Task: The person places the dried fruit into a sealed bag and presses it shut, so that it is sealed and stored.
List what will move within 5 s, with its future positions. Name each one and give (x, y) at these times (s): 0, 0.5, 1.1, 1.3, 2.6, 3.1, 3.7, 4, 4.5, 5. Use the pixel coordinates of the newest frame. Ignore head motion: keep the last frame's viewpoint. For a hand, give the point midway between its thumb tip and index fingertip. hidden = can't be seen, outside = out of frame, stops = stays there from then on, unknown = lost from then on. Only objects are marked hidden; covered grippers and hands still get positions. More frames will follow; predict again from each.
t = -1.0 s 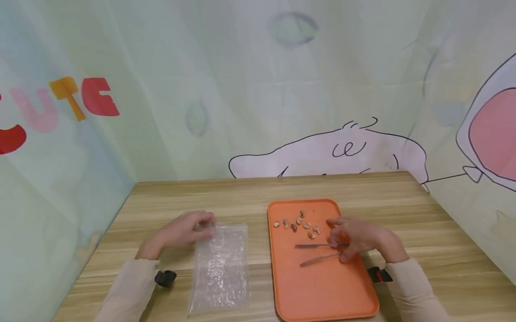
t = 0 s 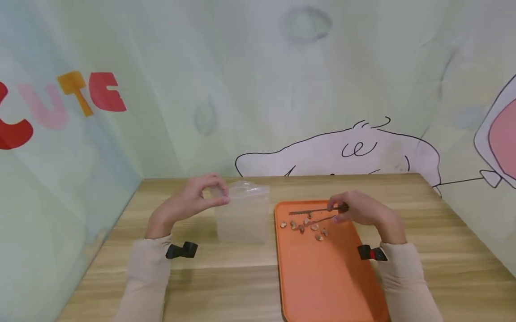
metal tongs: (319, 216) (308, 217) (310, 187) (307, 184) (319, 212) (317, 215) (309, 186) (295, 190) (300, 187) (320, 197)
dried fruit piece: (283, 224) (282, 224) (276, 183) (271, 181) (250, 244) stops
dried fruit piece: (293, 224) (293, 224) (293, 224) (293, 224) (293, 224) (293, 221) (278, 181) (262, 186) (259, 245) (258, 246)
left hand: (219, 200) (221, 200) (227, 204) (231, 206) (224, 207) stops
right hand: (318, 215) (308, 219) (309, 194) (307, 193) (318, 214) (316, 218) (308, 193) (296, 196) (300, 195) (319, 202)

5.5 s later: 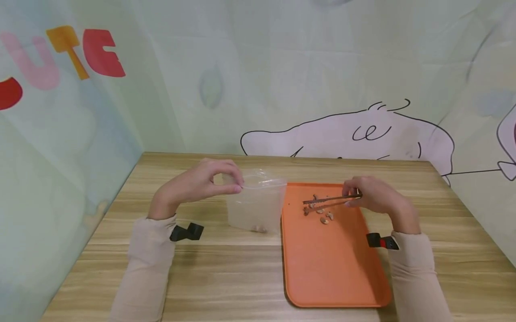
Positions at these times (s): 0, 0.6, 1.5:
metal tongs: (331, 201) (331, 197) (311, 170)
dark dried fruit piece: (306, 210) (303, 200) (271, 170)
right hand: (334, 203) (333, 199) (315, 176)

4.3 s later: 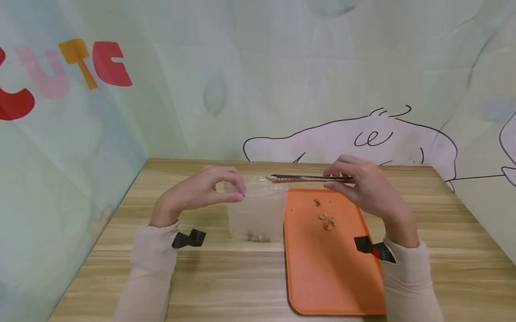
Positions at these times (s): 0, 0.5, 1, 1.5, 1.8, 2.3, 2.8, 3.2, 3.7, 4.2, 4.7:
metal tongs: (311, 179) (321, 174) (349, 181) (343, 200) (343, 191) (334, 166) (312, 175) (347, 176) (352, 204) (348, 207) (342, 178)
dried fruit piece: (317, 202) (317, 202) (317, 202) (318, 202) (317, 191) (296, 162) (268, 196) hidden hidden hidden hidden
dried fruit piece: (322, 216) (322, 216) (322, 216) (322, 216) (322, 216) (322, 216) (322, 216) (322, 216) (322, 216) (321, 212) (305, 177)
right hand: (315, 183) (322, 180) (348, 186) (344, 203) (343, 196) (334, 175) (314, 180) (345, 182) (354, 207) (351, 209) (342, 184)

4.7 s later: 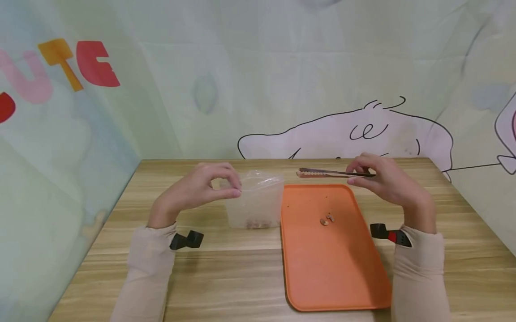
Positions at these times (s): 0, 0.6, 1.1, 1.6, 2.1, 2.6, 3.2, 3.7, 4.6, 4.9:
metal tongs: (336, 174) (304, 174) (351, 186) (355, 212) (352, 195) (327, 165) (321, 169) (348, 213) (313, 168) (299, 172)
dried fruit piece: (331, 217) (331, 217) (331, 217) (331, 217) (325, 197) (289, 161) (251, 199) (253, 199) hidden hidden
dried fruit piece: (324, 222) (324, 222) (324, 222) (324, 222) (324, 222) (324, 222) (324, 222) (324, 222) (278, 163) (255, 202)
right hand: (337, 179) (306, 178) (349, 191) (361, 214) (357, 200) (330, 174) (322, 176) (353, 215) (315, 176) (302, 178)

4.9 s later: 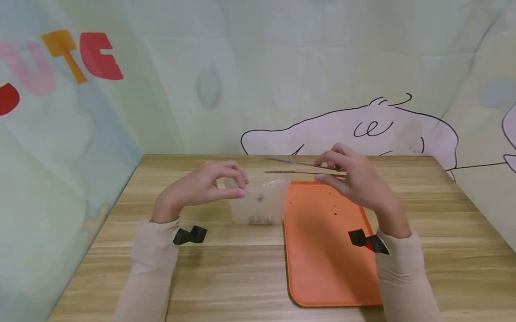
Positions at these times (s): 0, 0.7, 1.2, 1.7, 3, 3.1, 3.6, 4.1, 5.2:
clear zip bag: (259, 199) (260, 202) (259, 203) (258, 201) (260, 199) (259, 197) (261, 211) (264, 204) (279, 216)
metal tongs: (306, 168) (349, 222) (359, 227) stops
left hand: (235, 194) (243, 190) (246, 181) (245, 176) (248, 184) (246, 184) (251, 190) (256, 189) (263, 195)
right hand: (307, 175) (345, 224) (312, 192) (271, 181) (263, 180) (267, 180) (266, 187) (268, 186) (272, 191)

